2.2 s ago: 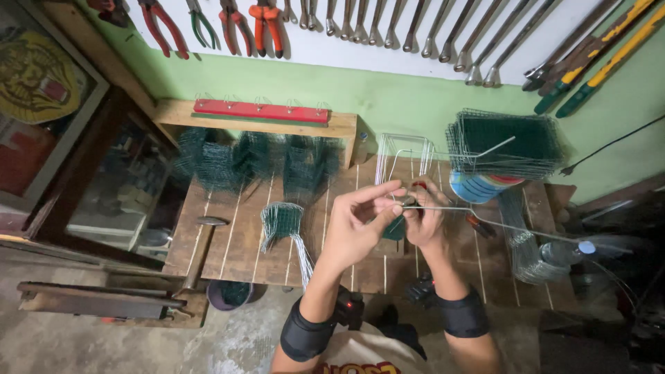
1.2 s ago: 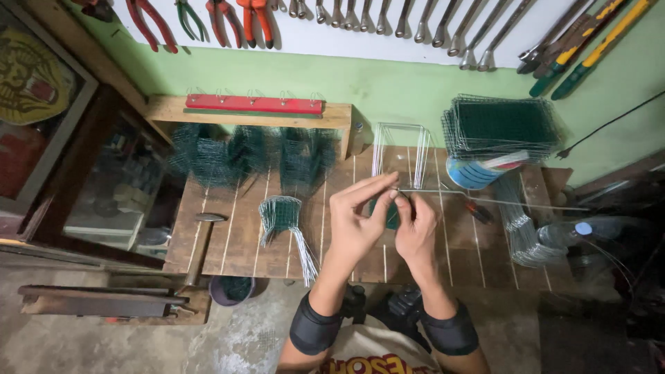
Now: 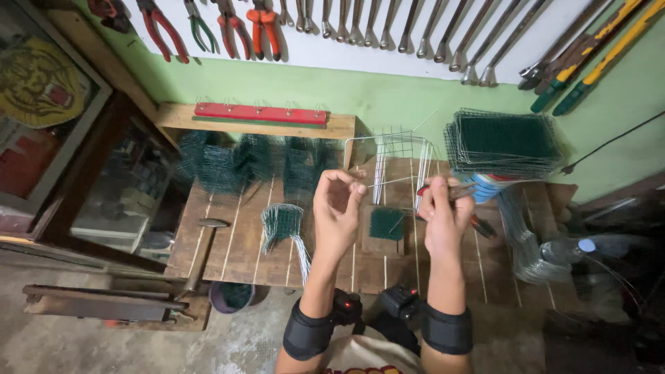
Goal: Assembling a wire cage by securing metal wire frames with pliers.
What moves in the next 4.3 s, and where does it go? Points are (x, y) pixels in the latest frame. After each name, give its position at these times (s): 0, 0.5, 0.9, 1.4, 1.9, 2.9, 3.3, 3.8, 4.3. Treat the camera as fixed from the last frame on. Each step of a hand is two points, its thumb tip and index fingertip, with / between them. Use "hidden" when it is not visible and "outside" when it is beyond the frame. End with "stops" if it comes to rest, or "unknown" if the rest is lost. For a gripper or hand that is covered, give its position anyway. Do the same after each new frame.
bent wire frame with mesh panel: (393, 161) (374, 159) (372, 161) (375, 163) (374, 157) (381, 152) stops
red-handled pliers: (441, 193) (427, 195) (424, 205) (431, 206) (426, 201) (432, 201) (433, 194) stops
left hand: (364, 186)/(352, 181) (378, 186)/(374, 160) (379, 187)/(374, 160) (382, 189)/(372, 161) (382, 183)/(373, 155) (392, 179)/(378, 144) (392, 178)/(376, 143) (390, 178)/(374, 141) (396, 180)/(380, 146)
right hand: (438, 180)/(431, 186) (415, 183)/(405, 187) (413, 195)/(404, 196) (419, 194)/(409, 196) (419, 187)/(409, 183) (425, 186)/(408, 181) (409, 186)/(409, 176) (403, 182)/(405, 175) (411, 182)/(412, 177)

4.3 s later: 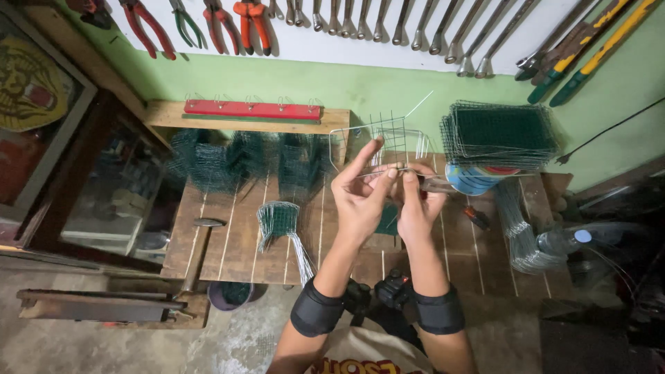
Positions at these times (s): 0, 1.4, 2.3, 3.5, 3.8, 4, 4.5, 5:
bent wire frame with mesh panel: (380, 145) (360, 145) (365, 147) (377, 142) (383, 145) (383, 141) stops
red-handled pliers: (426, 184) (398, 200) (400, 185) (421, 155) stops
left hand: (392, 173)/(376, 139) (378, 169)/(369, 148) (384, 173)/(374, 152) (390, 173)/(382, 142) (393, 176)/(388, 144) (398, 172)/(389, 138) stops
right hand: (407, 174)/(408, 170) (412, 186)/(391, 183) (398, 180)/(387, 192) (403, 165)/(414, 150) (404, 172)/(419, 150) (405, 170)/(421, 148) (409, 157)/(424, 146) (408, 169)/(418, 152)

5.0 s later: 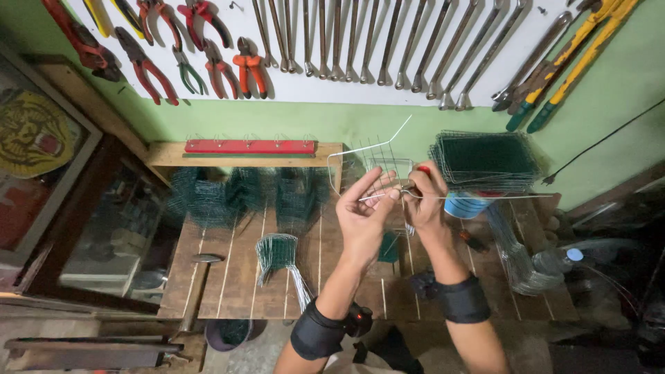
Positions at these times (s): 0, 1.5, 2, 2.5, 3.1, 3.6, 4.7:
bent wire frame with mesh panel: (376, 168) (376, 158) (379, 165) (384, 171) (387, 170) (381, 171) (409, 189)
red-handled pliers: (416, 180) (413, 196) (426, 215) (431, 183) (427, 184) (421, 190) (453, 227)
left hand: (394, 195)/(380, 167) (394, 184)/(381, 155) (394, 190)/(383, 159) (392, 197)/(388, 167) (397, 196)/(390, 166) (398, 196)/(388, 169) (410, 220)/(408, 183)
right hand: (400, 194)/(409, 178) (405, 196)/(406, 193) (398, 215)/(415, 195) (413, 196)/(421, 174) (401, 198)/(416, 180) (403, 201)/(418, 191) (455, 207)/(441, 210)

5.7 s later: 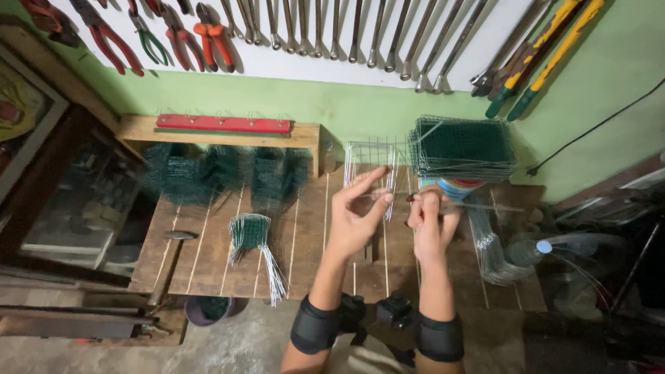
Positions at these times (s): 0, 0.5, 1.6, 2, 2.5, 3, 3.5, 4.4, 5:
bent wire frame with mesh panel: (384, 168) (387, 157) (406, 170) (397, 162) (404, 162) (401, 160) (385, 157) (398, 162) (391, 152)
red-handled pliers: (432, 205) (409, 198) (413, 196) (409, 194) (426, 173) (425, 179) (411, 189) (426, 175) (418, 180)
left hand: (387, 195)/(383, 168) (384, 186)/(382, 162) (397, 187)/(400, 173) (395, 182)/(398, 166) (403, 190)/(402, 162) (406, 189)/(402, 161) (397, 181)/(394, 155) stops
right hand: (431, 195)/(422, 198) (403, 197)/(401, 193) (412, 189)/(398, 200) (408, 187)/(403, 191) (407, 191)/(418, 169) (412, 190)/(415, 173) (406, 183)/(398, 182) (406, 196)/(419, 170) (398, 182)/(410, 175)

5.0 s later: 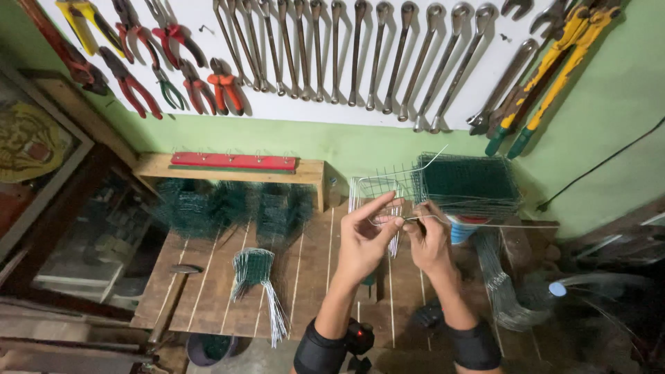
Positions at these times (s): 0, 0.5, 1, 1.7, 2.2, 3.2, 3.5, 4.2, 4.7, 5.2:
bent wire frame with mesh panel: (393, 193) (375, 198) (364, 203) (381, 201) (381, 203) (374, 215) (371, 202) (373, 205) (368, 211) (370, 205)
red-handled pliers: (420, 220) (419, 218) (423, 198) (423, 225) (422, 235) (416, 234) (410, 233) (394, 238) (386, 236) (391, 234)
left hand: (399, 222)/(394, 192) (389, 223)/(364, 185) (362, 220)/(359, 205) (377, 232)/(373, 203) (379, 230)/(369, 209) (372, 241)/(371, 229) (369, 229)/(368, 209) (373, 232)/(366, 207) (364, 239)/(367, 219) (363, 229)/(357, 205)
right hand: (400, 223)/(413, 215) (404, 209)/(400, 211) (402, 188)/(398, 183) (412, 214)/(406, 224) (409, 222)/(402, 226) (400, 227)/(399, 237) (410, 226)/(397, 231) (388, 234)/(381, 231) (389, 230)/(400, 237) (383, 234)/(382, 226)

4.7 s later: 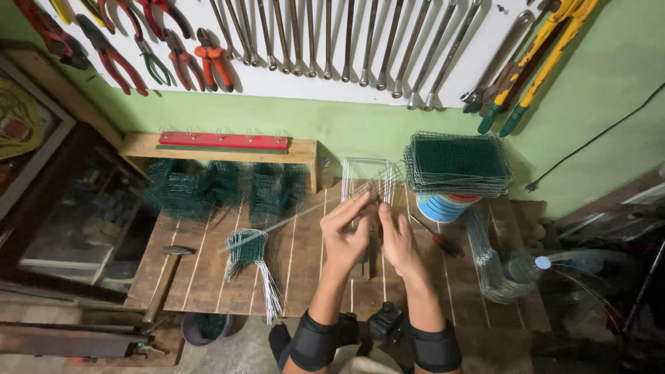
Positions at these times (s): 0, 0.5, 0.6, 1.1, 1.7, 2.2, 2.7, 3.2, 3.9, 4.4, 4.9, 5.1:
bent wire frame with mesh panel: (366, 187) (368, 181) (369, 176) (376, 187) (383, 187) (380, 178) (381, 189) (386, 193) (392, 188) (383, 189) stops
red-handled pliers: (382, 212) (389, 209) (386, 208) (401, 197) (408, 198) (396, 213) (406, 194) (413, 199) (416, 202) (409, 215) (432, 209) (444, 202)
left hand: (363, 214)/(366, 194) (362, 204)/(356, 180) (361, 203)/(350, 173) (377, 217)/(370, 182) (384, 214)/(372, 179) (378, 207)/(364, 173) (378, 217)/(378, 182) (385, 220)/(382, 182) (392, 217)/(384, 187) (389, 215)/(384, 195) (382, 211)/(372, 180) (382, 214)/(374, 182)
right hand: (387, 206)/(396, 213) (381, 209)/(379, 202) (378, 210)/(384, 208) (384, 210)/(391, 193) (390, 215)/(400, 193) (391, 206)/(388, 205) (396, 224)/(392, 192) (408, 195)/(406, 191) (397, 221)/(407, 200) (395, 212)/(400, 208) (413, 207)/(414, 207) (416, 196)/(413, 203)

